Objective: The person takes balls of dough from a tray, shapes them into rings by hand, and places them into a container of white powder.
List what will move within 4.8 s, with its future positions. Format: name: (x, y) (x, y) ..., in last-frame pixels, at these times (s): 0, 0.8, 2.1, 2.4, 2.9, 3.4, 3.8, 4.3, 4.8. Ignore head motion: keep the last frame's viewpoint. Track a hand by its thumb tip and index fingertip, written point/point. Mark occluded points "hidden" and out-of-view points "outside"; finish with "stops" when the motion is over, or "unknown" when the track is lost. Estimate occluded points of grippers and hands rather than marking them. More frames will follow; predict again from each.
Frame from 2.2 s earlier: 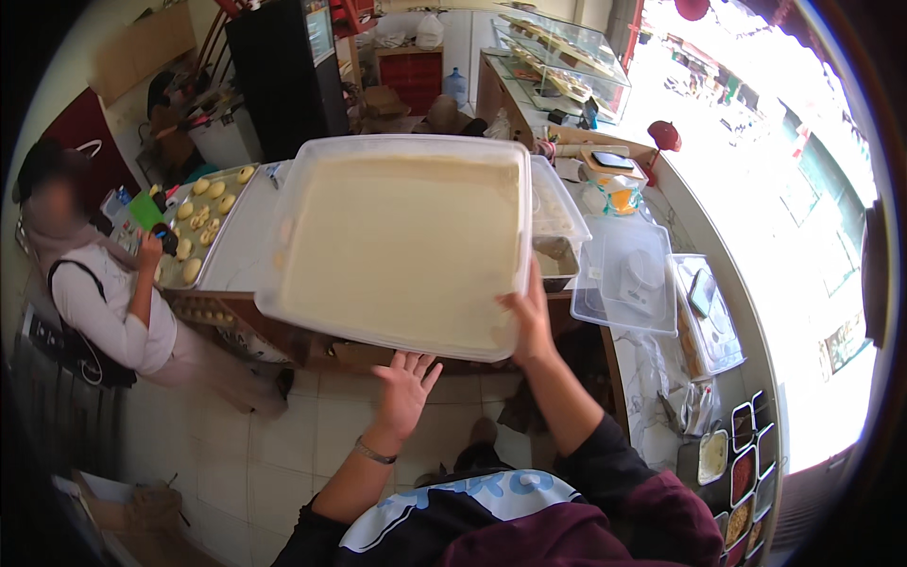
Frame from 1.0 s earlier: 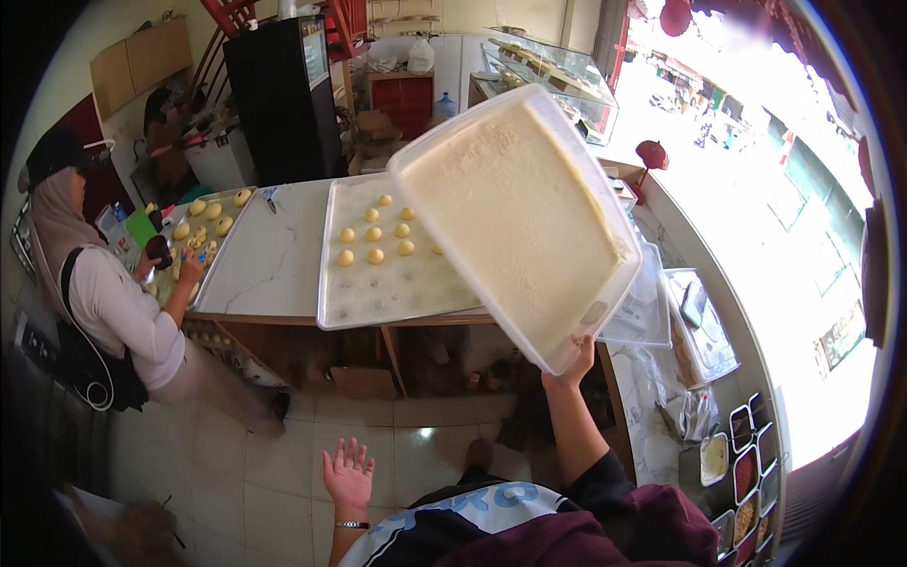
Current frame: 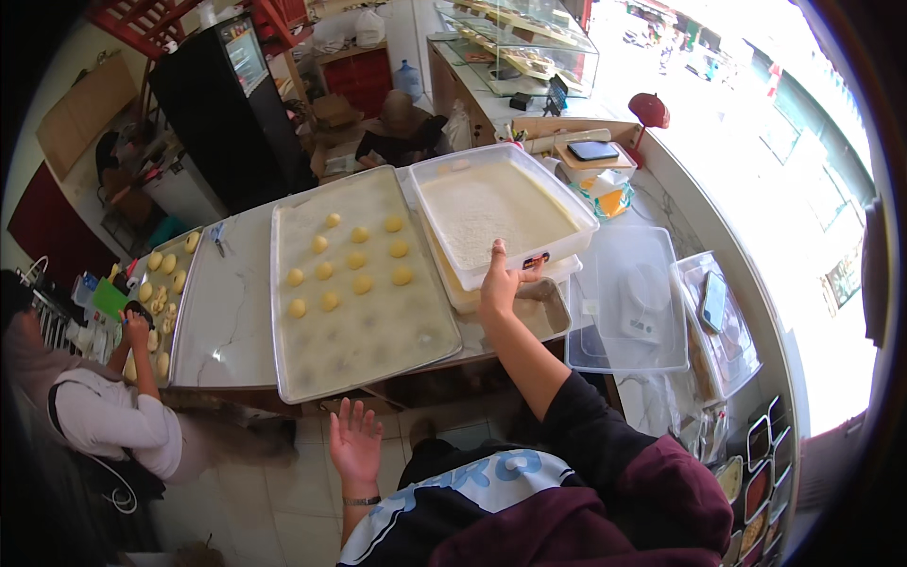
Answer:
yellow dough piece: (401, 276) (401, 276) (402, 281) (402, 282) (402, 284) (407, 282) (407, 284) (363, 319) (342, 302)
left hand: (330, 417)/(345, 401) (347, 344)/(365, 335) (300, 333)/(327, 327) (301, 335)/(325, 327) (300, 342)/(318, 332) (301, 344)/(315, 334) (302, 347)/(317, 338) (352, 321)/(365, 322) (340, 306)/(351, 305)
right hand: (498, 244)/(538, 262) (538, 330)/(540, 331) (400, 292)/(414, 264) (389, 301)/(401, 270) (396, 301)/(409, 269) (424, 285)/(416, 281) (418, 291)/(415, 286) (371, 334)/(375, 315) (351, 334)/(349, 307)

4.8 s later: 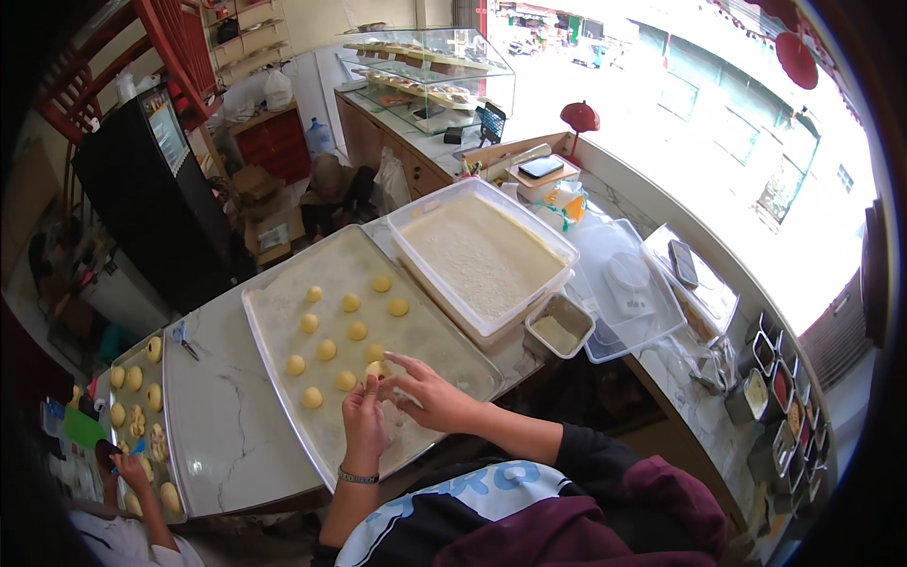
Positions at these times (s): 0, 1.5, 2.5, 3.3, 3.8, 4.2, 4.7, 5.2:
yellow dough piece: (377, 374) (395, 409) (437, 372) (436, 251) (409, 247) (412, 236) stops
left hand: (374, 379)/(383, 375) (381, 400)/(385, 393) (420, 356)/(432, 365) (371, 313)/(382, 310) (346, 393)/(358, 388) (343, 391)/(355, 386) (376, 387)/(390, 383) (356, 383)/(404, 374)
right hand: (398, 403)/(387, 377) (410, 401)/(398, 389) (451, 362)/(442, 349) (437, 250)/(430, 251) (413, 246)/(409, 241) (509, 236)/(503, 236) (562, 346)/(558, 348) (444, 389)/(431, 361)

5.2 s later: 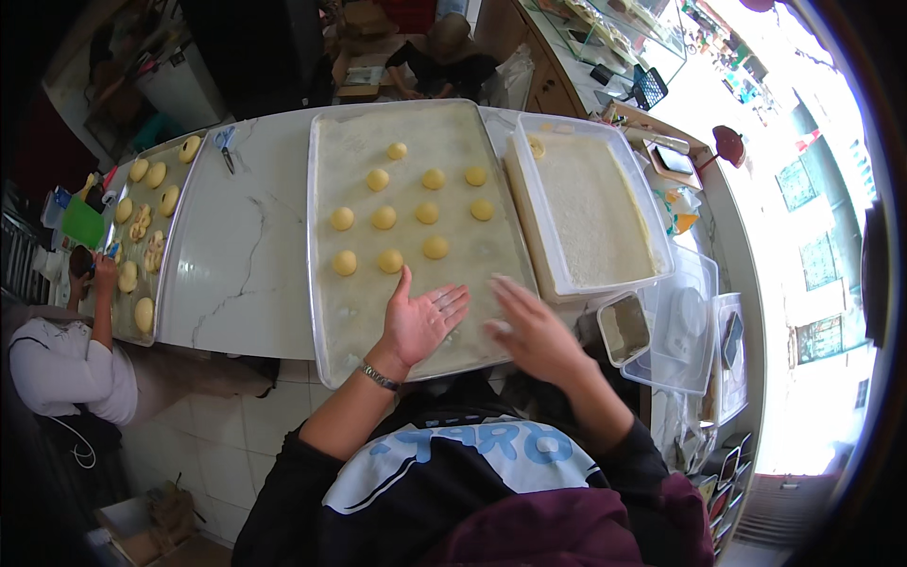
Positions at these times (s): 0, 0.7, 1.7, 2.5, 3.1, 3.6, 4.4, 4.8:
yellow dough piece: (435, 248) (435, 251) (444, 249) (421, 295) (429, 308) (421, 313) (435, 317) (454, 310)
left hand: (406, 269)/(460, 283) (319, 323)/(359, 311) (368, 324)/(396, 320) (413, 294)/(419, 287) (411, 297)/(412, 280) (404, 298)/(407, 285) (422, 292)/(428, 290) (441, 289)/(448, 293)
right hand: (499, 328)/(501, 290) (424, 273)/(434, 233) (445, 263)/(450, 247) (429, 312)/(427, 280) (441, 304)/(437, 280) (437, 309)/(431, 290) (450, 305)/(442, 290) (475, 302)/(470, 285)

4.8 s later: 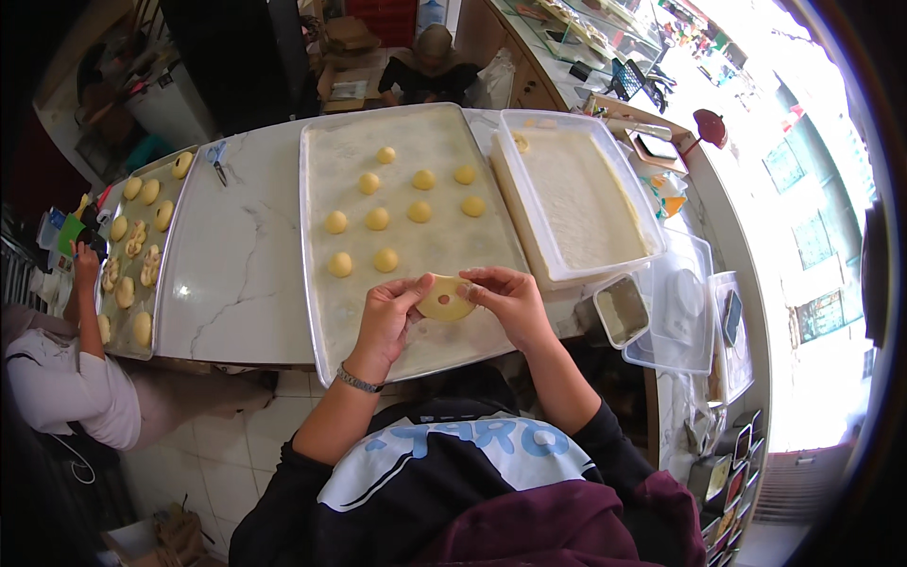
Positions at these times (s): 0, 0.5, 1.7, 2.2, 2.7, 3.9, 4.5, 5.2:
yellow dough piece: (522, 143) (522, 143) (522, 143) (513, 142) (536, 125) (524, 226) (542, 235) (530, 147)
yellow dough piece: (445, 299) (491, 287) (530, 155) hidden hidden (543, 143) stops
left hand: (431, 282)/(439, 286) (483, 266)/(488, 271) (409, 258)/(416, 256) (418, 259)/(427, 258) (434, 248)/(439, 245) (502, 215)/(505, 217) (524, 216)/(527, 225) (431, 224)/(435, 219)
right hand: (465, 292)/(459, 276) (512, 283)/(505, 261) (535, 151)/(530, 144) (513, 151)/(513, 147) (528, 141)/(526, 131) (532, 226)/(521, 209) (549, 235)/(537, 214) (527, 148)/(521, 144)

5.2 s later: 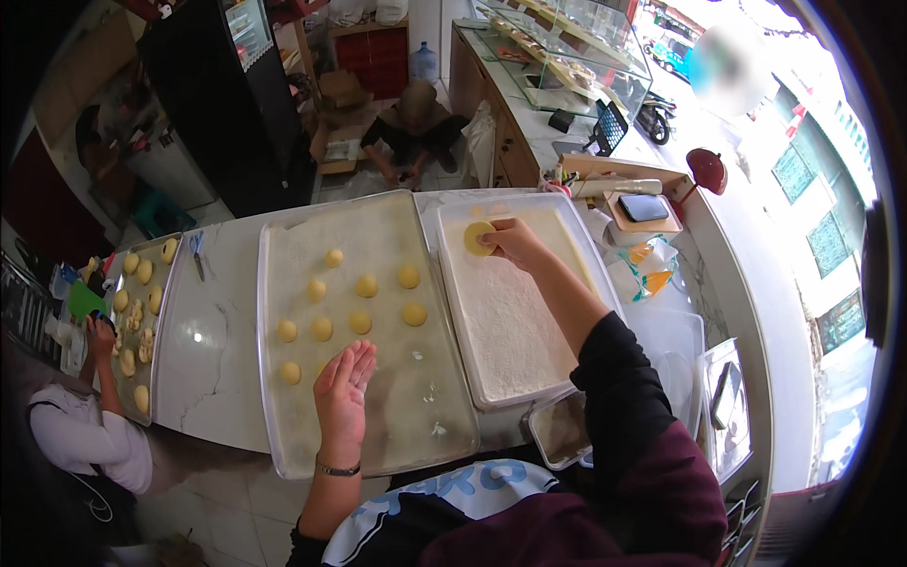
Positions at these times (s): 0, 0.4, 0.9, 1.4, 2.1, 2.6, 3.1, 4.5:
yellow dough piece: (480, 238) (458, 240) (467, 240) stops
yellow dough piece: (327, 371) (327, 371) (327, 371) (327, 371) (337, 367) (332, 370) (337, 371) (300, 381)
left hand: (347, 356)/(357, 345) (327, 376)/(336, 368) (323, 370)/(334, 367) (286, 391)/(305, 393) (252, 419)/(283, 407) (261, 436)/(279, 420) (254, 410)/(271, 398) (300, 383)/(309, 378)
right hand: (477, 238)/(475, 231) (467, 236)/(468, 223) (583, 405)/(576, 400) (555, 422)/(565, 405) (328, 399)/(332, 358) (334, 397)/(331, 356) (361, 374)/(349, 368) (318, 404)/(308, 384)

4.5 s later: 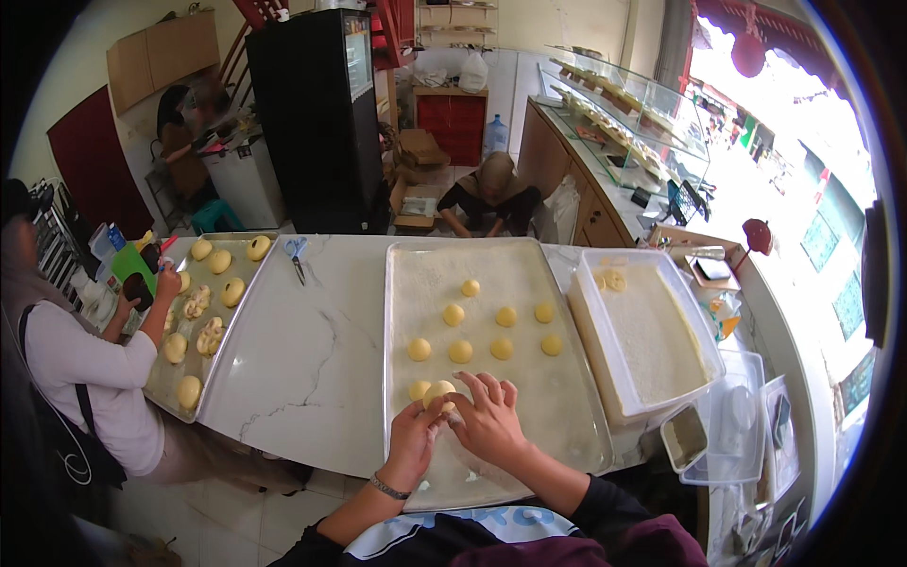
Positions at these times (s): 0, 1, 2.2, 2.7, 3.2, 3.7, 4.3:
yellow dough piece: (441, 397) (472, 441) outside outside outside (552, 482) (576, 395)
left hand: (436, 400)/(443, 397) (469, 436)/(467, 423) (546, 564)/(547, 552) outside (600, 560)/(598, 554) (542, 463)/(544, 467) (568, 385)/(569, 390)
right hand: (455, 423)/(451, 400) (490, 440)/(484, 424) (571, 564)/(565, 548) outside (619, 564)/(608, 551) (565, 472)/(554, 452) (588, 394)/(581, 380)

